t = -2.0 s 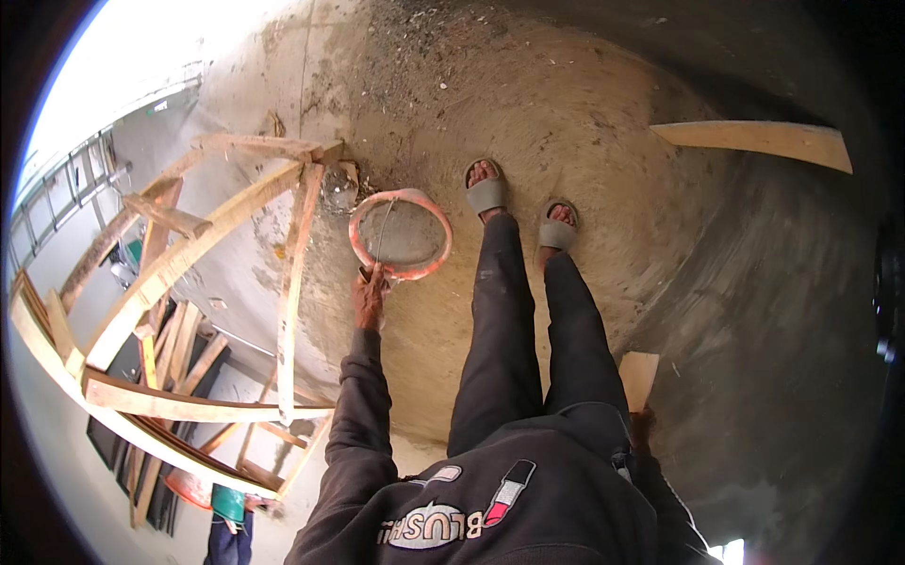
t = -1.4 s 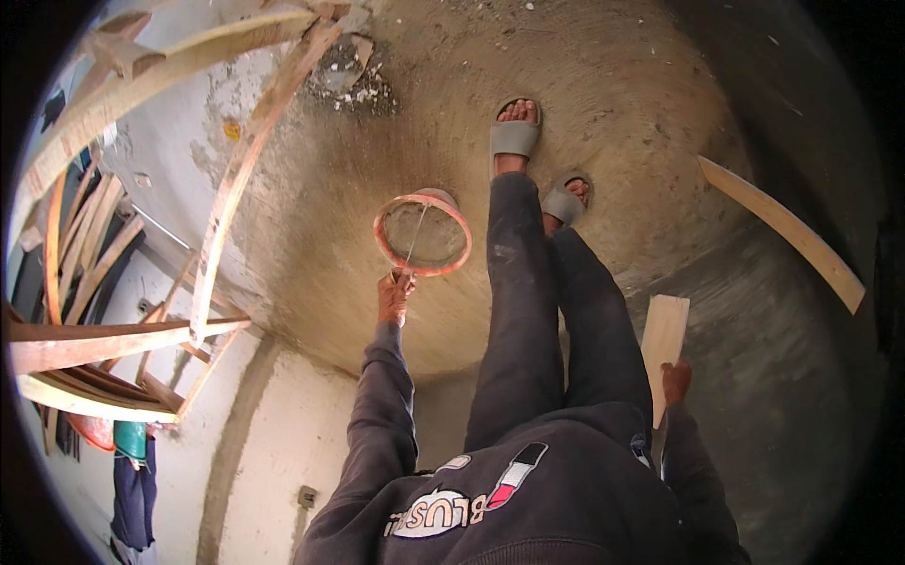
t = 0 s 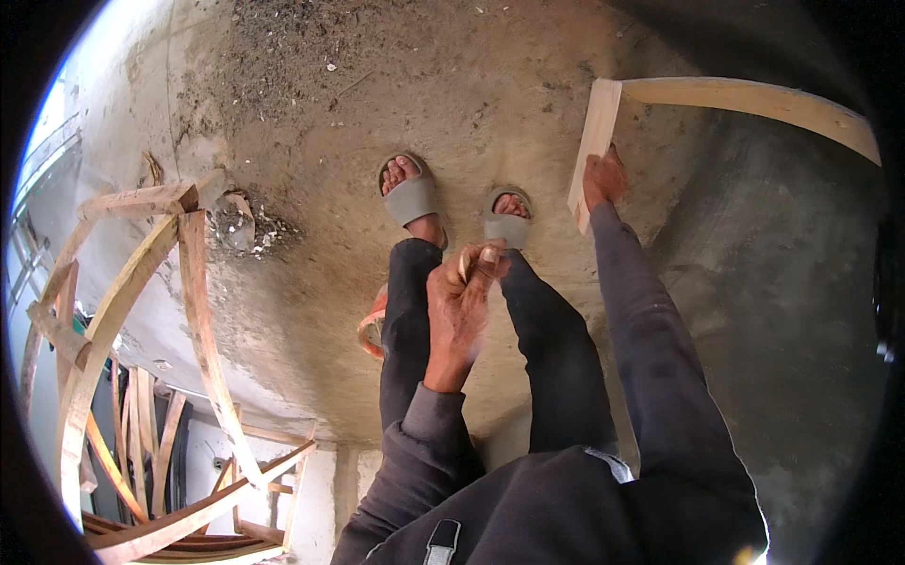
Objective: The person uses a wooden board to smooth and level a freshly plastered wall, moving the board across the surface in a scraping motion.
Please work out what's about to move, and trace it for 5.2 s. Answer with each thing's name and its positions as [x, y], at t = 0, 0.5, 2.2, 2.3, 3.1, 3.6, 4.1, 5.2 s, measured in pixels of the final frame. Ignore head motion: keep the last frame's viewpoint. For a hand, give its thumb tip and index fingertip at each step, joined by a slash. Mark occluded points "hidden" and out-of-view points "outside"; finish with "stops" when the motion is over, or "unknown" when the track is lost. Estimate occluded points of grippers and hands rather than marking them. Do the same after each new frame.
short flat wooden board: [594, 153] [526, 116] [602, 84] [602, 77] [486, 21] [421, 38] [397, 42] [422, 33]
small brown cigarette: [464, 264] [423, 244] [426, 211] [424, 211] [408, 204] [373, 210] [369, 208] [363, 209]
left hand: [493, 250]/[502, 246] [458, 223]/[472, 217] [467, 188]/[482, 190] [465, 188]/[483, 190] [441, 179]/[467, 179] [395, 177]/[420, 172] [389, 175]/[415, 171] [375, 175]/[408, 169]
right hand: [593, 156]/[602, 146] [530, 137]/[529, 137] [595, 75]/[608, 69] [596, 69]/[604, 64] [494, 25]/[490, 10] [416, 36]/[425, 29] [406, 52]/[407, 42] [429, 44]/[432, 31]

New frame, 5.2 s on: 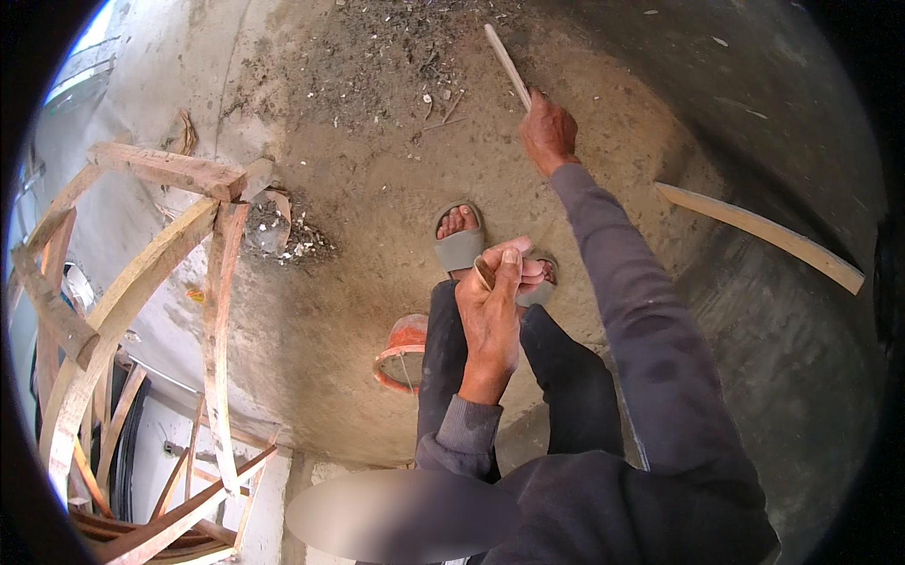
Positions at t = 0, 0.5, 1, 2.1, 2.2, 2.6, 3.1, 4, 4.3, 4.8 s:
short flat wooden board: [526, 96] [506, 105] [495, 84] [511, 10] [494, 21] [498, 33] [464, 75] [419, 138] [488, 90] [517, 6]
small brown cigarette: [484, 273] [486, 272] [481, 271] [479, 258] [482, 257] [472, 260] [447, 275] [446, 275] [436, 264] [398, 283]
left hand: [512, 251]/[526, 246] [517, 251]/[528, 246] [510, 249]/[523, 243] [498, 234]/[519, 227] [503, 231]/[524, 226] [492, 234]/[512, 226] [459, 243]/[478, 230] [451, 243]/[473, 229] [436, 229]/[454, 218] [400, 246]/[413, 230]
right hand: [530, 110]/[535, 96] [517, 116]/[515, 99] [509, 97]/[506, 83] [521, 22]/[520, 7] [507, 39]/[500, 21] [504, 44]/[501, 33] [476, 94]/[473, 78] [436, 149]/[429, 130] [501, 107]/[500, 87] [527, 17]/[523, 1]

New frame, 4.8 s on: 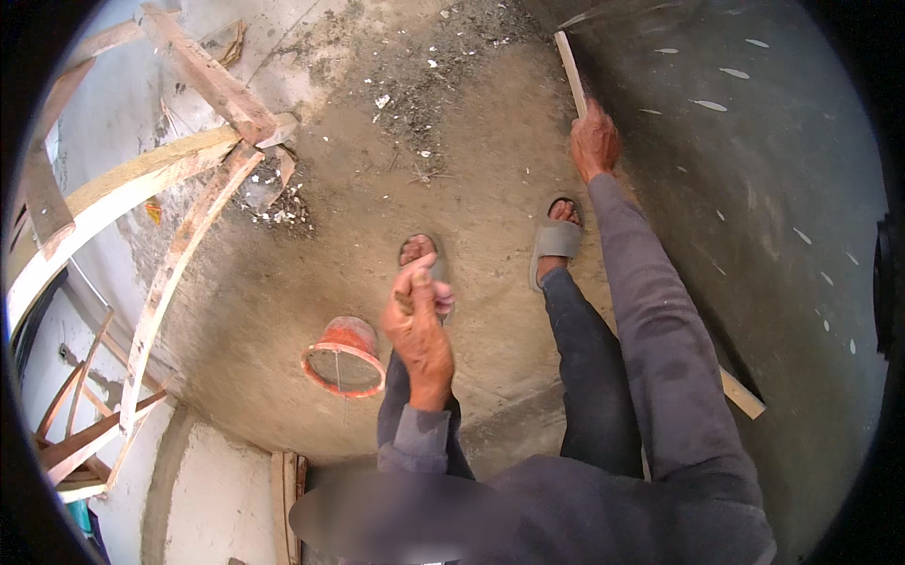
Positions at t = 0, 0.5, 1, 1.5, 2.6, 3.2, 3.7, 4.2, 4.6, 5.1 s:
short flat wooden board: [581, 105] [561, 77] [557, 60] [573, 69] [552, 57] [544, 41] [538, 45] [535, 29] [507, 38] [465, 53]
small brown cigarette: [403, 301] [400, 293] [399, 282] [411, 273] [405, 261] [415, 262] [428, 256] [428, 259] [433, 254] [428, 250]
left hand: [421, 272]/[431, 261] [420, 260]/[432, 250] [418, 249]/[432, 240] [435, 241]/[448, 234] [428, 229]/[444, 224] [433, 231]/[452, 225] [450, 228]/[468, 224] stops
right hand: [583, 118]/[587, 103] [571, 89]/[569, 72] [567, 70]/[563, 56] [579, 79]/[575, 63] [561, 72]/[557, 53] [546, 60]/[548, 47] [550, 56]/[547, 46] [541, 43]/[540, 31] [525, 46]/[514, 33] [482, 67]/[473, 55]

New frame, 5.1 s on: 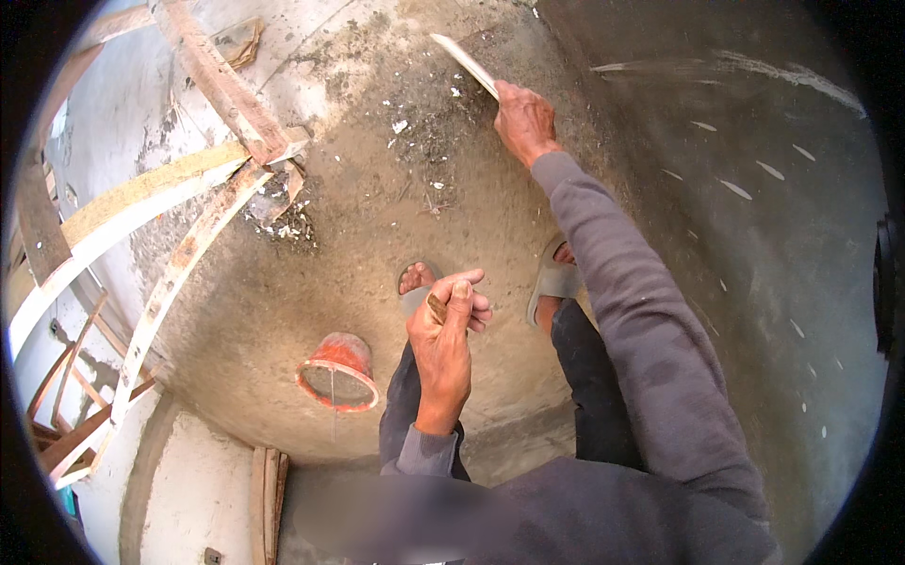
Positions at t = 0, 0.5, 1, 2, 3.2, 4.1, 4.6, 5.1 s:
short flat wooden board: [491, 85] [493, 101] [571, 96] [495, 117] [537, 21] [433, 84] [423, 60] [475, 104]
small brown cigarette: [437, 307] [433, 307] [429, 307] [428, 318] [410, 313] [403, 319] [400, 322] [403, 328]
left hand: [460, 284]/[479, 280] [458, 283]/[477, 278] [455, 284]/[471, 277] [451, 295]/[470, 289] [432, 285]/[452, 276] unknown
right hand: [506, 102]/[499, 88] [518, 122]/[507, 105] [577, 116]/[579, 102] [501, 144]/[502, 133] [541, 38]/[546, 31] [437, 89]/[427, 83] [427, 65]/[420, 61] [489, 120]/[483, 108]

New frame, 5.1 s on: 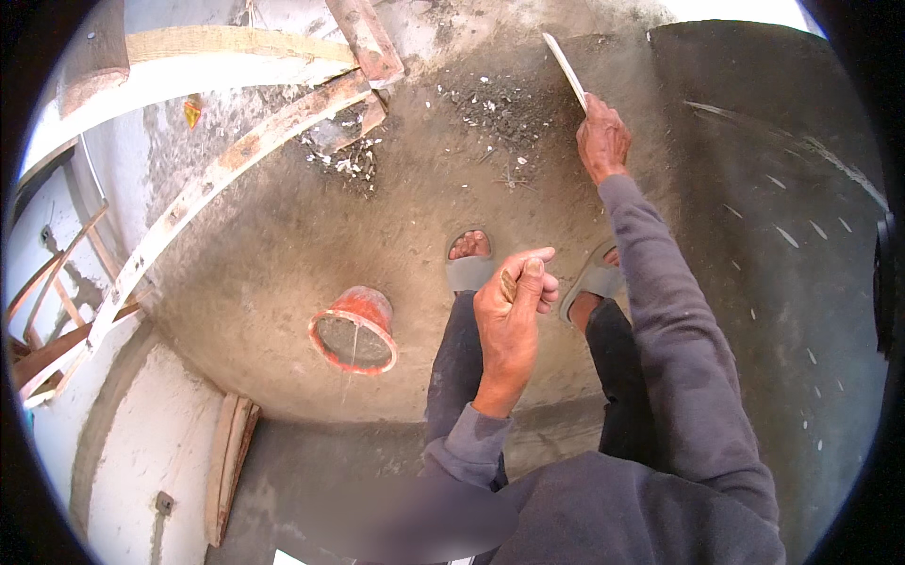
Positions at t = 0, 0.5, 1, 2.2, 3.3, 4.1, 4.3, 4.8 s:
short flat wooden board: [581, 97] [497, 108] [500, 145] [500, 144] [521, 163] [476, 135] [428, 124] [546, 155]
small brown cigarette: [509, 285] [477, 298] [477, 298] [481, 311] [398, 366] [401, 359] [401, 358] [395, 355]
left hand: [537, 261]/[550, 257] [502, 271]/[519, 265] [501, 274]/[518, 267] [507, 287]/[523, 279] [406, 345]/[424, 331] [404, 339]/[421, 324] [403, 338]/[421, 324] [395, 337]/[414, 321]
right hand: [590, 116]/[587, 103] [509, 125]/[507, 114] [509, 152]/[496, 141] [516, 163]/[513, 147] [514, 163]/[510, 162] [477, 121]/[464, 123] [432, 112]/[416, 112] [541, 160]/[544, 147]

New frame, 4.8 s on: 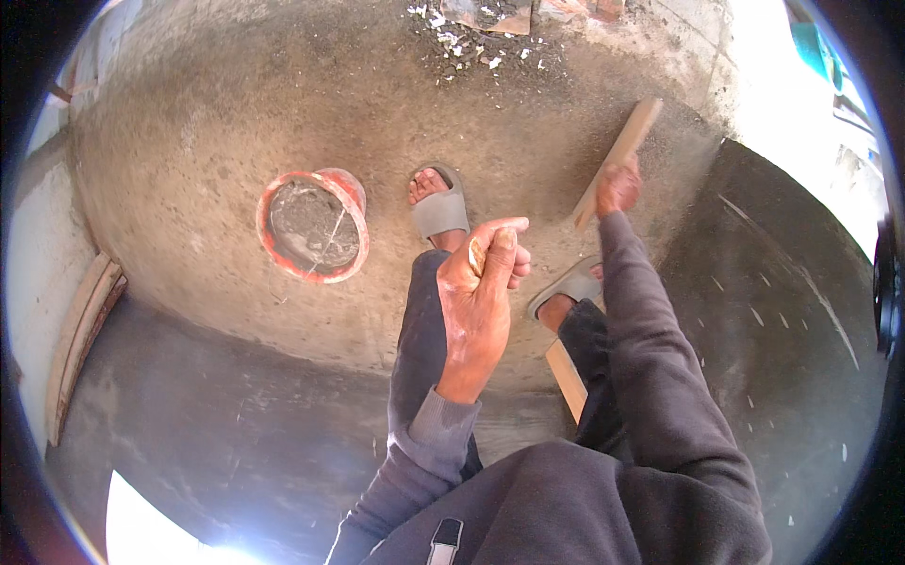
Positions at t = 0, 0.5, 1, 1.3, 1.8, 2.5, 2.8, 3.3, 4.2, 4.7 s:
short flat wooden board: [617, 161] [553, 114] [574, 104] [630, 95] [661, 34] [613, 111] [559, 99] [612, 99] [641, 69] [638, 31]
small brown cigarette: [475, 256] [453, 250] [467, 248] [465, 250] [463, 256] [493, 244] [490, 243] [483, 242] [322, 411] [349, 455]
left hand: [506, 232]/[522, 227] [485, 223]/[502, 220] [497, 225]/[511, 221] [498, 227]/[512, 222] [502, 224]/[514, 222] [529, 222]/[539, 222] [529, 224]/[538, 224] [517, 223]/[527, 220] [334, 388]/[351, 366] [356, 440]/[366, 430]
right hand: [612, 162]/[618, 155] [553, 112]/[564, 104] [580, 102]/[584, 92] [639, 89]/[644, 86] [663, 51]/[665, 43] [619, 115]/[625, 100] [566, 102]/[572, 99] [616, 106]/[622, 91] [661, 71]/[671, 59] [659, 15]/[674, 9]

